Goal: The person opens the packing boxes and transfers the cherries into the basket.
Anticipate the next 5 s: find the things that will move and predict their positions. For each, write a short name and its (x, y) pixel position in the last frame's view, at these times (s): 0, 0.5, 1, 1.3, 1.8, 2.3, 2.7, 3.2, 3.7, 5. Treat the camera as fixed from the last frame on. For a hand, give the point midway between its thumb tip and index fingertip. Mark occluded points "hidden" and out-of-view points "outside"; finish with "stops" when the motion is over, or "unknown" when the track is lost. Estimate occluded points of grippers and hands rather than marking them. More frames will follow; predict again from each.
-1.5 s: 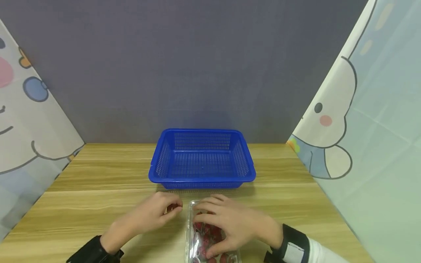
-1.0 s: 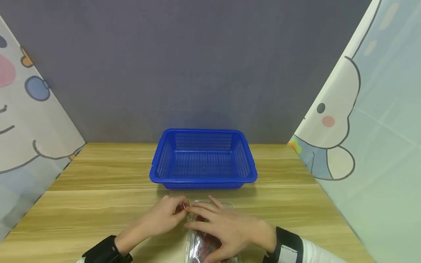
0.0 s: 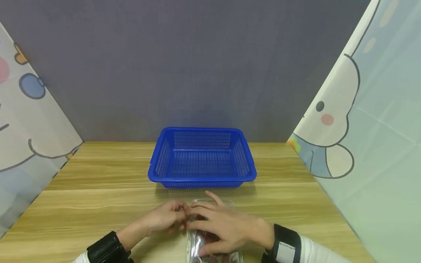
clear plastic clamshell box: (214, 234) (215, 233) (213, 229) (215, 228) (216, 227) (214, 227) (215, 228) (214, 227) (212, 229) (206, 227)
right hand: (190, 249) (186, 257) outside outside outside outside outside (189, 260) (197, 254) (245, 215)

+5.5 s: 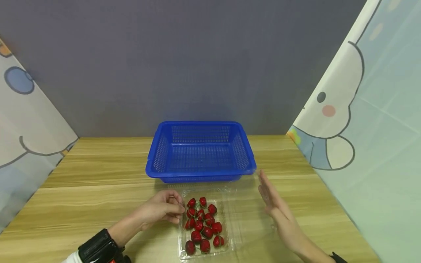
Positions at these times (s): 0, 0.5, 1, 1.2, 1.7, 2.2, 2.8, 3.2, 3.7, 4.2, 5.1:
pair of red cherries: (207, 212) (207, 212) (207, 212) (207, 212) (207, 212) (207, 212) (207, 212) (207, 212) (203, 210) (208, 200) (219, 149)
left hand: (180, 213) (178, 211) (178, 211) (178, 210) (178, 210) (179, 205) (183, 207) (189, 220) (190, 224) stops
right hand: (266, 194) (268, 194) (263, 205) (260, 210) (258, 211) (233, 199) (204, 203) (198, 206) (198, 209) (205, 201) (217, 144)

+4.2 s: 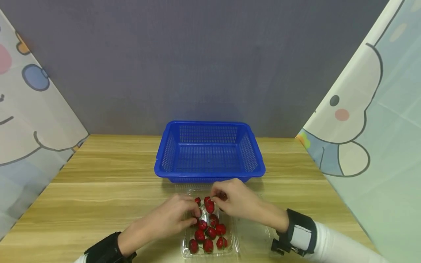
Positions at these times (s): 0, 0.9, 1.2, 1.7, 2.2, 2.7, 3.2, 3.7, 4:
pair of red cherries: (215, 203) (228, 152) (230, 153) (228, 157) (225, 163) stops
pair of red cherries: hidden hidden hidden hidden (205, 213) (206, 215) (207, 213) (204, 198) (202, 190)
left hand: (196, 226) (197, 228) (196, 227) (194, 233) (200, 225) (203, 218) (202, 212) (198, 199) (195, 188)
right hand: (212, 203) (226, 146) (226, 148) (227, 152) (227, 157) (226, 156) (226, 157) (222, 166) (221, 174)

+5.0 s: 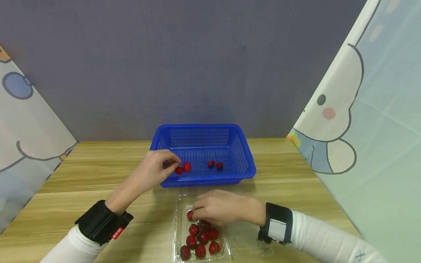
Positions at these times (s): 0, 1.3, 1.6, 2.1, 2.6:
pair of red cherries: (195, 214) (201, 215) (202, 213) (206, 206) (209, 190)
right hand: (196, 224) (196, 217) (198, 214) (201, 205) (205, 188)

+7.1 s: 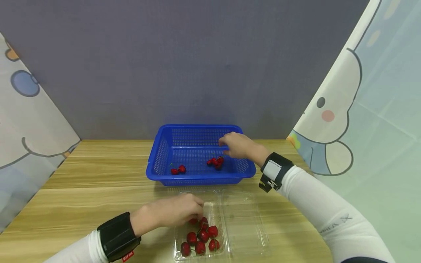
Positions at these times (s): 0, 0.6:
left hand: (196, 226) (195, 217)

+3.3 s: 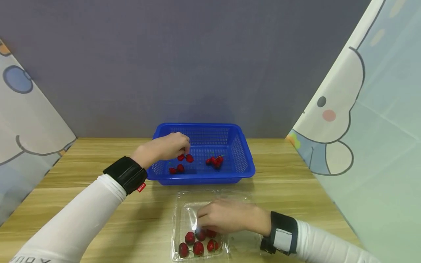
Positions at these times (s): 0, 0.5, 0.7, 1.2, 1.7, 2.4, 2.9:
pair of red cherries: (195, 236) (194, 234) (194, 234) (194, 232) (195, 226) (197, 209) (203, 187)
left hand: (183, 155) (184, 155) (181, 157) (181, 157) (177, 162) (174, 165) (174, 166)
right hand: (201, 236) (199, 236) (200, 235) (200, 233) (200, 226) (204, 206) (213, 184)

